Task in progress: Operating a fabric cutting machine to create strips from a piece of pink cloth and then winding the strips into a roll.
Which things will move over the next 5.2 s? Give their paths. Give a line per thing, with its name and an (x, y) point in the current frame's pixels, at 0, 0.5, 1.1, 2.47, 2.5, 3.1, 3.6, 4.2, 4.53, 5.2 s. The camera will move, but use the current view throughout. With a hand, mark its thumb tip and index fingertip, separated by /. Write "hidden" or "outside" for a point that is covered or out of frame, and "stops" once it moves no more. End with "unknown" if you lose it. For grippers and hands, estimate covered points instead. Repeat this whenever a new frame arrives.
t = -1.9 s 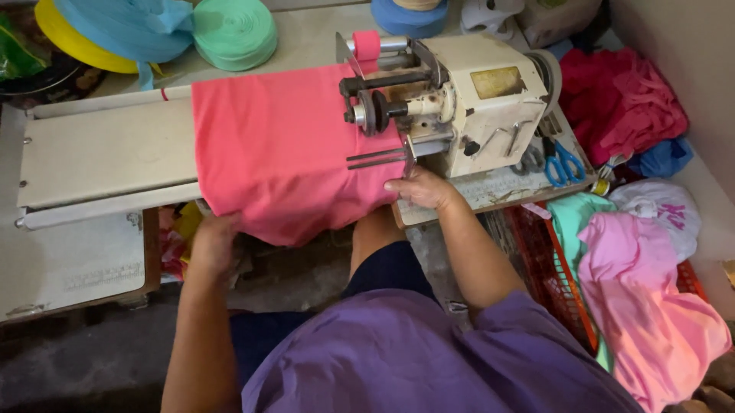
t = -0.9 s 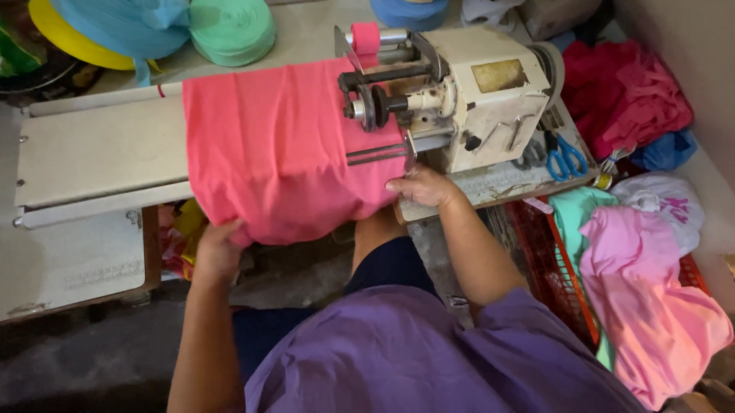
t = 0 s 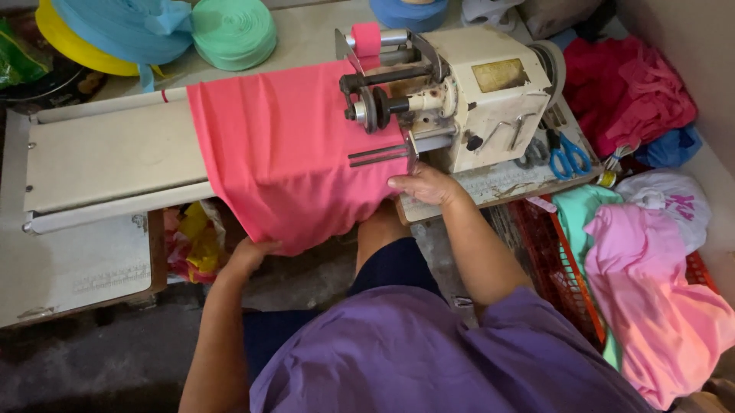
left hand: (279, 238)/(270, 231) (273, 238)/(269, 229) (271, 230)/(266, 219) (278, 228)/(271, 216) (273, 223)/(268, 213) (279, 230)/(270, 220) (271, 213)/(268, 204) (282, 228)/(278, 216) (279, 230)/(272, 220) (290, 234)/(283, 225)

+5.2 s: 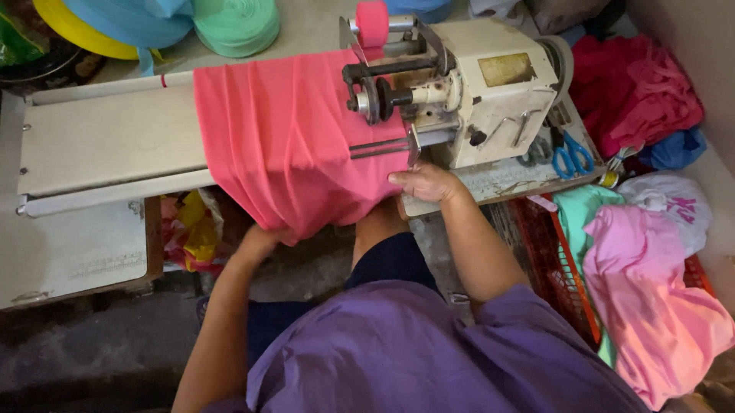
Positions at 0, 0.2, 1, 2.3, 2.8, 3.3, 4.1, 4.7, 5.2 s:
left hand: (290, 227)/(283, 217) (278, 216)/(275, 205) (293, 225)/(286, 214) (281, 215)/(279, 201) (293, 222)/(282, 211) (286, 228)/(273, 213) (286, 221)/(279, 213) (286, 218)/(278, 211) (297, 222)/(291, 219)

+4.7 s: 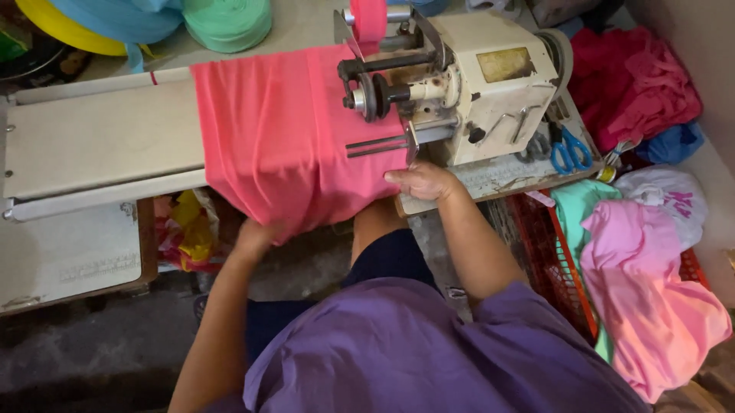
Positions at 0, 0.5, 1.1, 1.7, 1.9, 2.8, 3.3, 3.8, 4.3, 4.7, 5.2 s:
coral pink cloth: (294, 138) (304, 136) (306, 136) (306, 137) (306, 138) (310, 140) (305, 140) (303, 137) (303, 138) (305, 137) (315, 134)
left hand: (281, 216)/(273, 209) (292, 221)/(286, 217) (286, 217)/(282, 210) (287, 220)/(286, 215) (293, 235)/(288, 229) (294, 213)/(287, 203) (266, 206)/(265, 194) (298, 212)/(293, 201) (288, 207)/(288, 204) (293, 206)/(286, 195) (305, 216)/(300, 209)

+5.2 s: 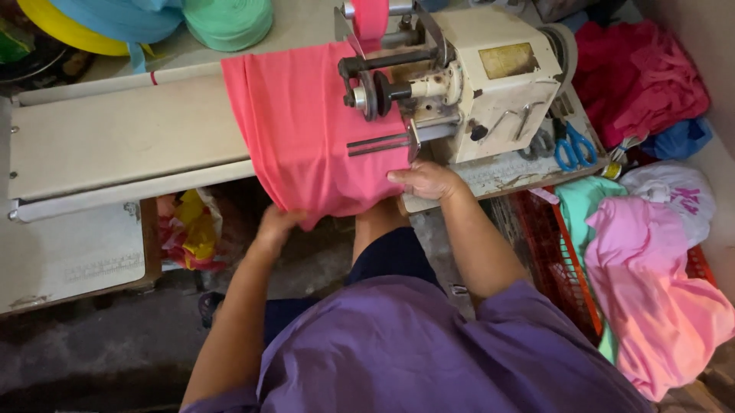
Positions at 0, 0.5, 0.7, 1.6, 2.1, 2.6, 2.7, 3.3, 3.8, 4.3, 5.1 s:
coral pink cloth: (315, 133) (320, 135) (318, 134) (322, 135) (320, 136) (312, 136) (312, 137) (314, 137) (315, 134) (325, 133) (333, 130)
left hand: (306, 216)/(301, 208) (316, 221)/(309, 212) (308, 214)/(307, 213) (308, 223)/(304, 212) (299, 212)/(297, 206) (293, 205)/(289, 195) (303, 211)/(296, 199) (303, 210)/(301, 197) (309, 189)/(300, 170) (332, 214)/(322, 200) (333, 209)/(326, 201)

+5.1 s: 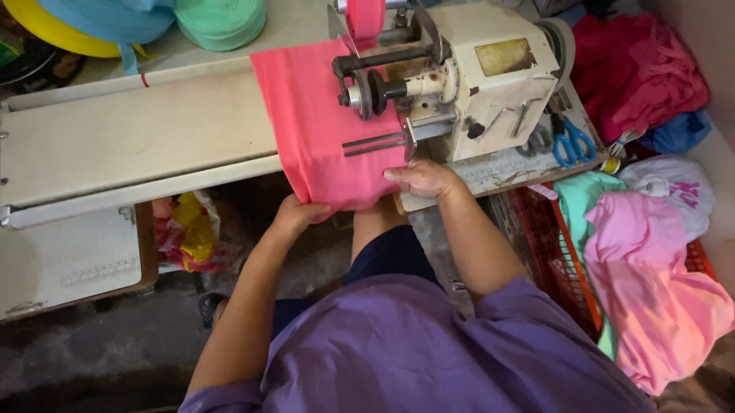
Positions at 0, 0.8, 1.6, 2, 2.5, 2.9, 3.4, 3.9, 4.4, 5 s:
coral pink cloth: (330, 128) (332, 129) (334, 131) (333, 130) (329, 131) (331, 130) (331, 131) (331, 128) (336, 129) (345, 135)
left hand: (331, 208)/(324, 200) (327, 207)/(324, 201) (329, 208)/(325, 203) (318, 200)/(317, 190) (319, 199)/(314, 186) (334, 208)/(327, 197) (328, 199)/(321, 186) (332, 199)/(324, 182) (337, 199)/(334, 187) (344, 209)/(340, 201)

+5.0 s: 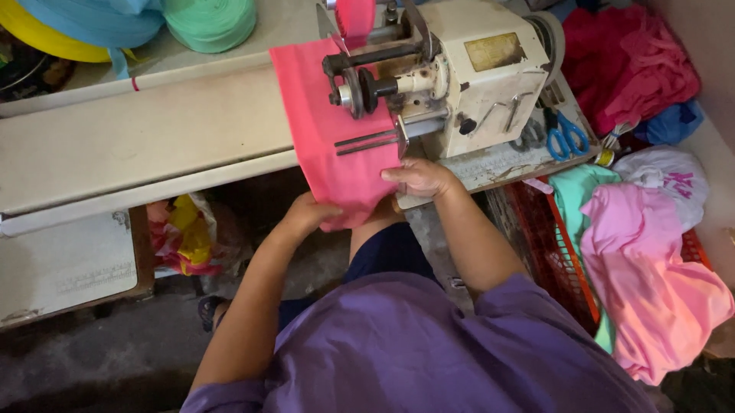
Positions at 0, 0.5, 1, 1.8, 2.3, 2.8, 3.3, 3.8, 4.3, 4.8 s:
left hand: (340, 209)/(336, 201) (336, 204)/(334, 201) (335, 199)/(333, 196) (336, 197)/(334, 189) (336, 188)/(334, 177) (342, 188)/(342, 171) (345, 195)/(341, 184) (341, 193)/(339, 182) (344, 190)/(342, 177) (350, 191)/(352, 163)

